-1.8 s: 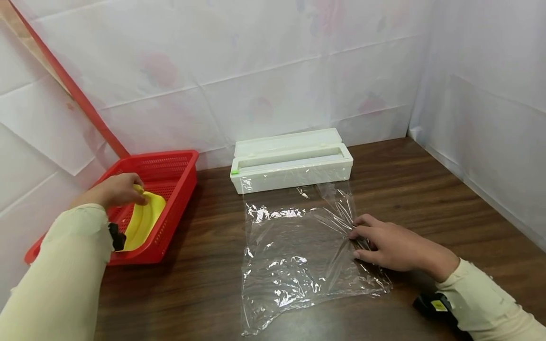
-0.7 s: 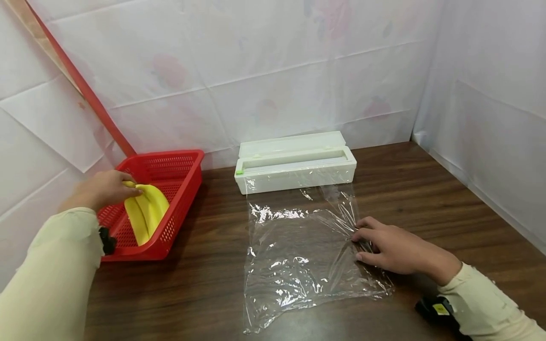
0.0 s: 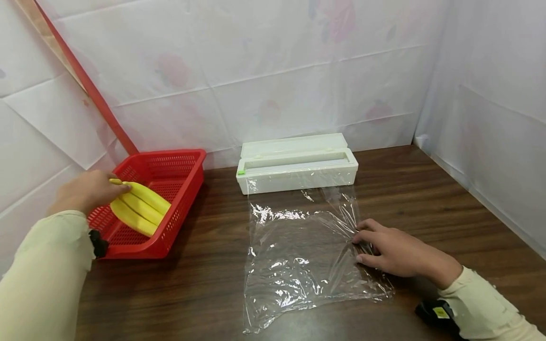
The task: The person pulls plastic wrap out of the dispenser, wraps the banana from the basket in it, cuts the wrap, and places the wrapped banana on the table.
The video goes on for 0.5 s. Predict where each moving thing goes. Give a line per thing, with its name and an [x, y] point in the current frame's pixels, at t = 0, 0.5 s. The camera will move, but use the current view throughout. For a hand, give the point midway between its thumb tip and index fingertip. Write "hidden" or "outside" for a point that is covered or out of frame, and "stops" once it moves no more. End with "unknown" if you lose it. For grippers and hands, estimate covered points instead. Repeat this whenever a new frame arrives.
left hand: [115, 193] [102, 187]

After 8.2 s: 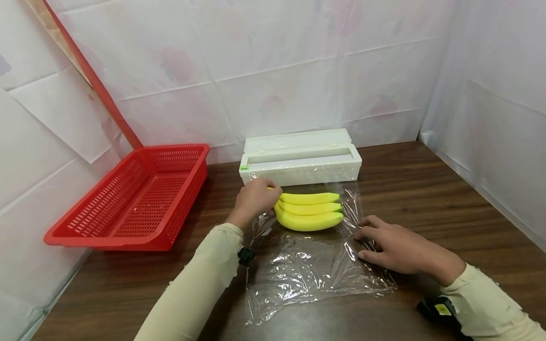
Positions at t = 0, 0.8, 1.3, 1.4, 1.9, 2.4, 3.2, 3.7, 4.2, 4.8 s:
left hand: [271, 192] [271, 194] [272, 199] [272, 199] [273, 197] [270, 200] [261, 206] [271, 242] [273, 276] [276, 302]
right hand: [348, 248] [349, 248] [349, 247] [349, 247] [349, 244] [351, 242] [354, 229] [359, 224] [345, 246] [345, 277]

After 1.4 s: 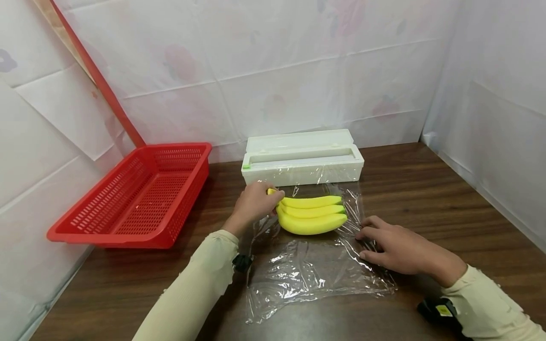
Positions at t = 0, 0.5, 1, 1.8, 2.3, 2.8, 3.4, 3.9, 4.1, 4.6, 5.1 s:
left hand: [274, 199] [274, 196] [271, 199] [262, 206] [272, 242] [273, 275] [276, 301] [271, 309] [270, 306] [266, 299] [268, 288]
right hand: [349, 248] [350, 245] [351, 243] [355, 230] [361, 225] [346, 246] [345, 277] [355, 293] [356, 294] [360, 286] [355, 266]

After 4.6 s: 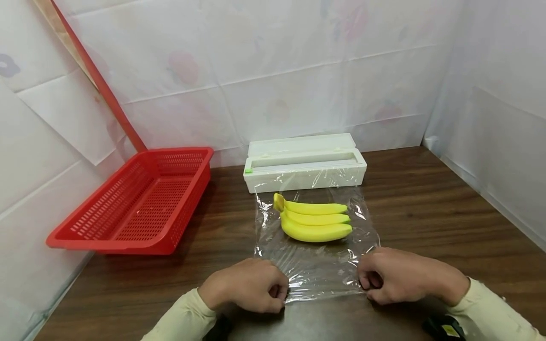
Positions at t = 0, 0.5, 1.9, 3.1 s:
clear plastic wrap sheet: [317, 246] [316, 244] [315, 233] [316, 213]
left hand: [268, 306] [270, 294] [258, 247] [266, 202]
right hand: [364, 293] [360, 272] [364, 241] [362, 209]

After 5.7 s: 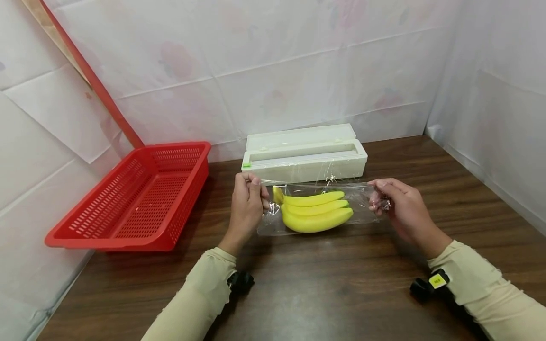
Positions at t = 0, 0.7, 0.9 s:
left hand: [251, 180] [257, 177] [262, 176]

